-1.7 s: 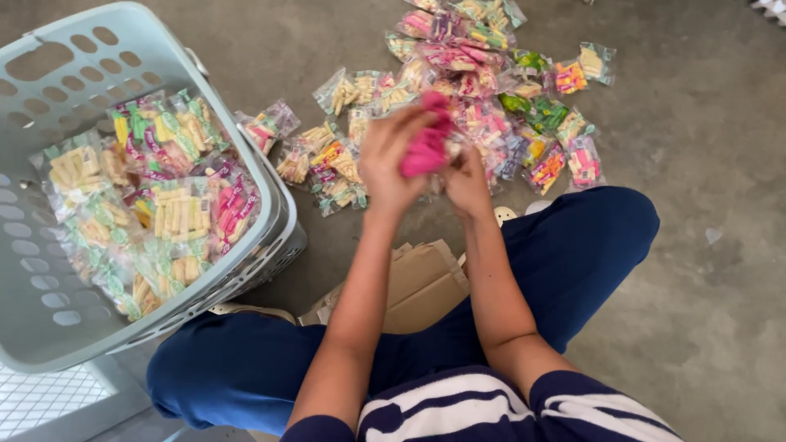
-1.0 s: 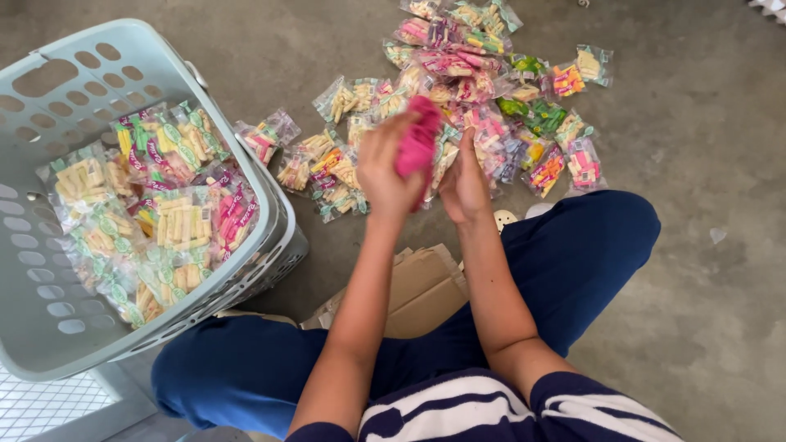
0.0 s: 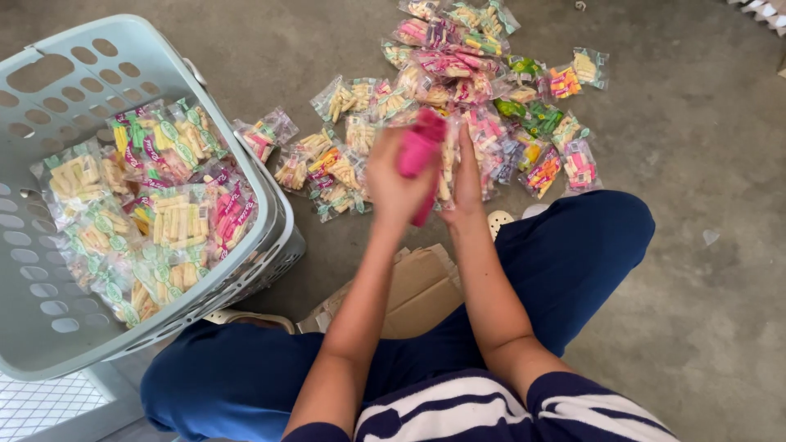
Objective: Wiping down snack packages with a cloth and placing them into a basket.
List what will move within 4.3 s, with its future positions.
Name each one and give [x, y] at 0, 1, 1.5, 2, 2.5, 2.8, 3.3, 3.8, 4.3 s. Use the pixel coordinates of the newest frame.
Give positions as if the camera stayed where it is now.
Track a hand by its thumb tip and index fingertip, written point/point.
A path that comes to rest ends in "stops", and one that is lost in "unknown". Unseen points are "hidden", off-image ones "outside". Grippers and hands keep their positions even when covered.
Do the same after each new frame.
pink cloth: [420, 150] [478, 164] [460, 156] [398, 134] [477, 162] [412, 140] [455, 155] [444, 153] [417, 141]
green-label packet of pale sticks: [447, 162] [443, 134] [433, 124] [450, 155] [451, 128] [459, 160] [440, 126] [466, 163] [462, 162]
left hand: [434, 154]/[418, 133] [479, 188]/[477, 145] [469, 175]/[453, 139] [413, 140]/[393, 112] [477, 185]/[471, 143] [425, 147]/[401, 121] [463, 171]/[448, 133] [453, 168]/[441, 134] [427, 155]/[409, 122]
right hand: [467, 127]/[437, 124] [477, 135]/[440, 113] [486, 128]/[461, 118] [483, 122]/[440, 119] [485, 141]/[459, 129] [489, 127]/[446, 107] [481, 132]/[454, 121] [484, 128]/[450, 103] [496, 126]/[450, 105]

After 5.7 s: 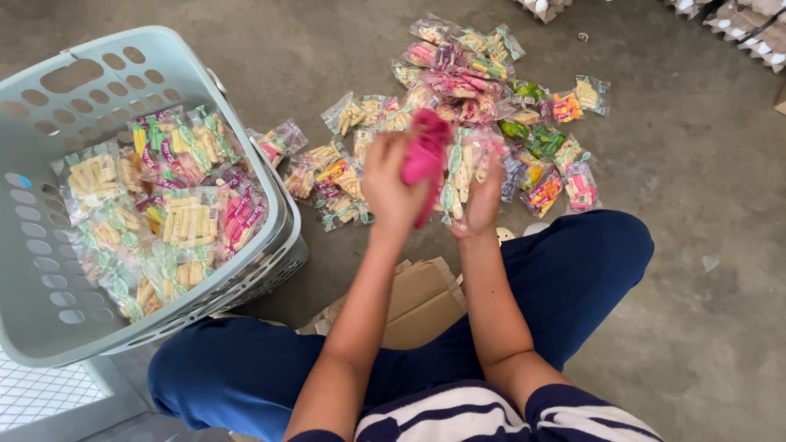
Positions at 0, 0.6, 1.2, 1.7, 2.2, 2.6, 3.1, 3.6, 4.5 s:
pink cloth: [425, 153] [404, 186] [480, 191] [362, 143] [378, 201] [327, 162] hidden hidden [136, 202]
green-label packet of pale sticks: [464, 172] [428, 176] [449, 146] [437, 164] [426, 164] [355, 125] hidden hidden [128, 120]
clear packet of neatly rowed yellow sticks: [189, 217] [189, 217] [189, 217] [189, 217] [189, 217] [189, 217] [189, 217] [189, 217] [180, 194]
left hand: [425, 162]/[413, 137] [399, 153]/[422, 147] [487, 210]/[482, 173] [362, 152]/[350, 112] [390, 160]/[383, 168] [356, 123]/[330, 115] unknown
right hand: [494, 150]/[459, 136] [449, 158]/[462, 140] [477, 152]/[450, 138] [517, 151]/[436, 121] [447, 159]/[425, 148] [391, 160]/[392, 126] [204, 116]/[198, 66] [248, 169]/[212, 143] [270, 218]/[270, 212]

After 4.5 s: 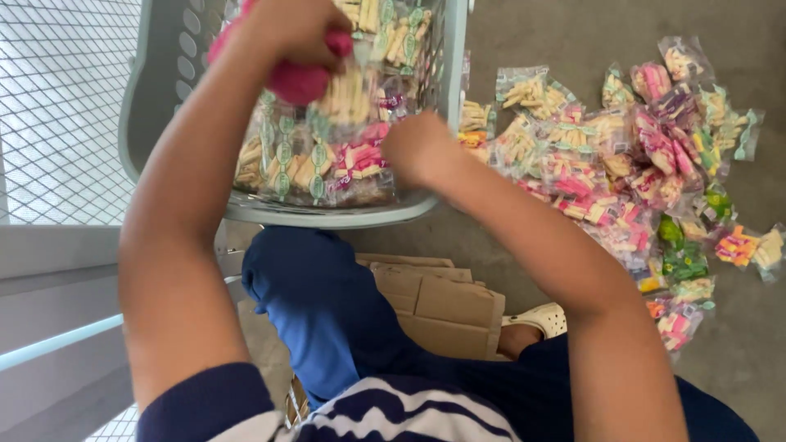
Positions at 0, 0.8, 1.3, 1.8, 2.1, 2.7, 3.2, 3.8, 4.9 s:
pink cloth: [292, 68] [331, 39] [349, 67] [435, 122] [507, 169] [482, 168] [494, 180] [561, 167] [518, 183]
clear barcoded packet of pale sticks: hidden [494, 168] [476, 165] [510, 138] [607, 136] [607, 122] [608, 125] [595, 169] [545, 149]
clear packet of neatly rowed yellow sticks: [344, 96] hidden hidden hidden [404, 12] stops
left hand: [335, 79]/[337, 44] [389, 54]/[407, 22] [381, 46]/[371, 20] unknown
right hand: [403, 169]/[404, 161] [353, 152]/[343, 142] [483, 187]/[498, 197] [530, 163]/[525, 154] [620, 163]/[585, 125] [569, 154]/[570, 140] [600, 165]/[585, 144] [645, 178]/[617, 143] [562, 172]/[539, 161]

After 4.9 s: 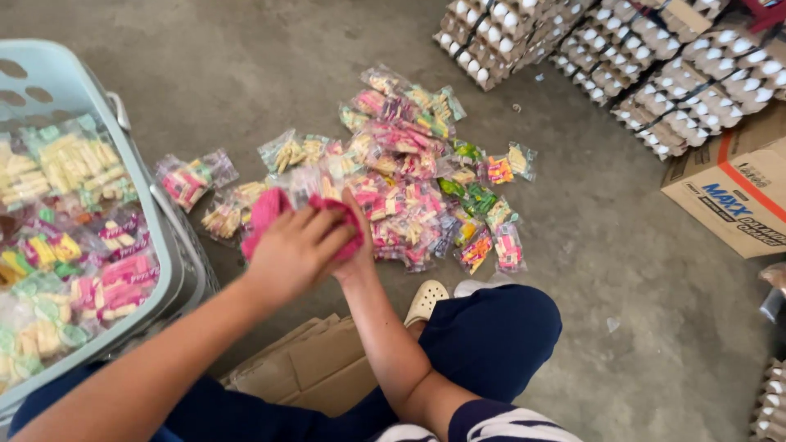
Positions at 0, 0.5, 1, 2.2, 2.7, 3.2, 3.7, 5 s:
pink cloth: [295, 223] [300, 224] [268, 189] [267, 193] [250, 172] [296, 208] [311, 224] [299, 230]
clear barcoded packet of pale sticks: [317, 187] [316, 184] [330, 234] [324, 222] [313, 230] [314, 175] [322, 182] [314, 188]
left hand: [337, 251]/[341, 219] [331, 251]/[343, 227] [314, 214]/[318, 191] [312, 206]/[306, 180] [301, 183]/[291, 161] [330, 235]/[340, 220] [352, 256]/[356, 224] [348, 263]/[358, 243]
right hand: [348, 194]/[321, 197] [353, 186]/[316, 196] [361, 185]/[329, 193] [357, 190]/[326, 187] [346, 194]/[315, 196] [377, 189]/[334, 195] [384, 191]/[334, 196] [364, 185]/[322, 179]

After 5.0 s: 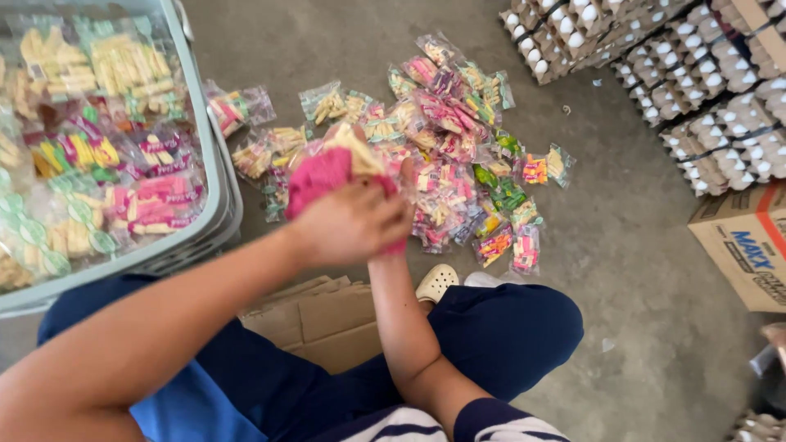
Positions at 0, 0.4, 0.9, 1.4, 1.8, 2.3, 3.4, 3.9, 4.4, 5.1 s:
pink cloth: [338, 190] [327, 148] [306, 123] [320, 135] [354, 196] [294, 138] [330, 152] [358, 208] [348, 174] [358, 206]
clear barcoded packet of pale sticks: [356, 150] [375, 202] [373, 191] [367, 203] [360, 156] [373, 195] [380, 208] [380, 161] [379, 183] [373, 166]
left hand: [379, 235]/[395, 217] [372, 168]/[377, 147] [364, 149]/[364, 124] [369, 163]/[372, 136] [397, 227]/[409, 210] [345, 143]/[340, 118] [370, 187]/[383, 171] [391, 244]/[401, 235] [382, 198]/[392, 183] [398, 238]/[413, 223]
right hand: [407, 158]/[367, 143] [400, 155]/[383, 121] [405, 162]/[373, 146] [394, 170]/[354, 151] [397, 166]/[361, 145] [411, 161]/[374, 124] [410, 158]/[375, 148] [423, 155]/[383, 116] [418, 160]/[376, 133] [421, 157]/[374, 117]

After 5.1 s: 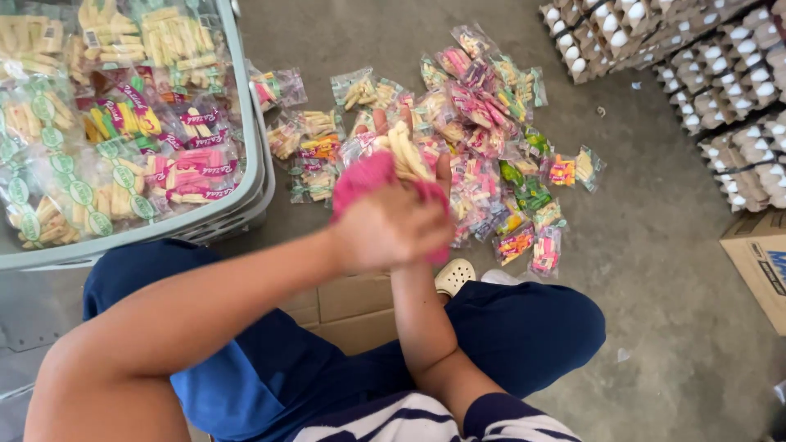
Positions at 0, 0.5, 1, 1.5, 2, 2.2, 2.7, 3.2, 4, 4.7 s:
pink cloth: [383, 196] [336, 113] [382, 195] [304, 144] [338, 86] [382, 168] [391, 190] [363, 173] [235, 135] [121, 159]
clear barcoded packet of pale sticks: [399, 157] [420, 180] [434, 160] [402, 160] [414, 141] [388, 123] [406, 131] [409, 145] [312, 42] [220, 110]
left hand: [420, 232]/[437, 218] [392, 149]/[393, 123] [430, 225]/[427, 191] [349, 123]/[353, 109] [363, 89]/[354, 73] [432, 203]/[438, 179] [424, 218]/[440, 192] [423, 195]/[424, 170] [230, 63]/[251, 66] [160, 106]/[126, 79]
right hand: [449, 152]/[405, 108] [481, 160]/[423, 112] [484, 163]/[461, 124] [464, 153]/[458, 145] [477, 160]/[466, 167] [453, 164]/[446, 173] [472, 164]/[458, 157] [460, 168]/[445, 174] [429, 149]/[431, 136] [392, 159]/[394, 159]

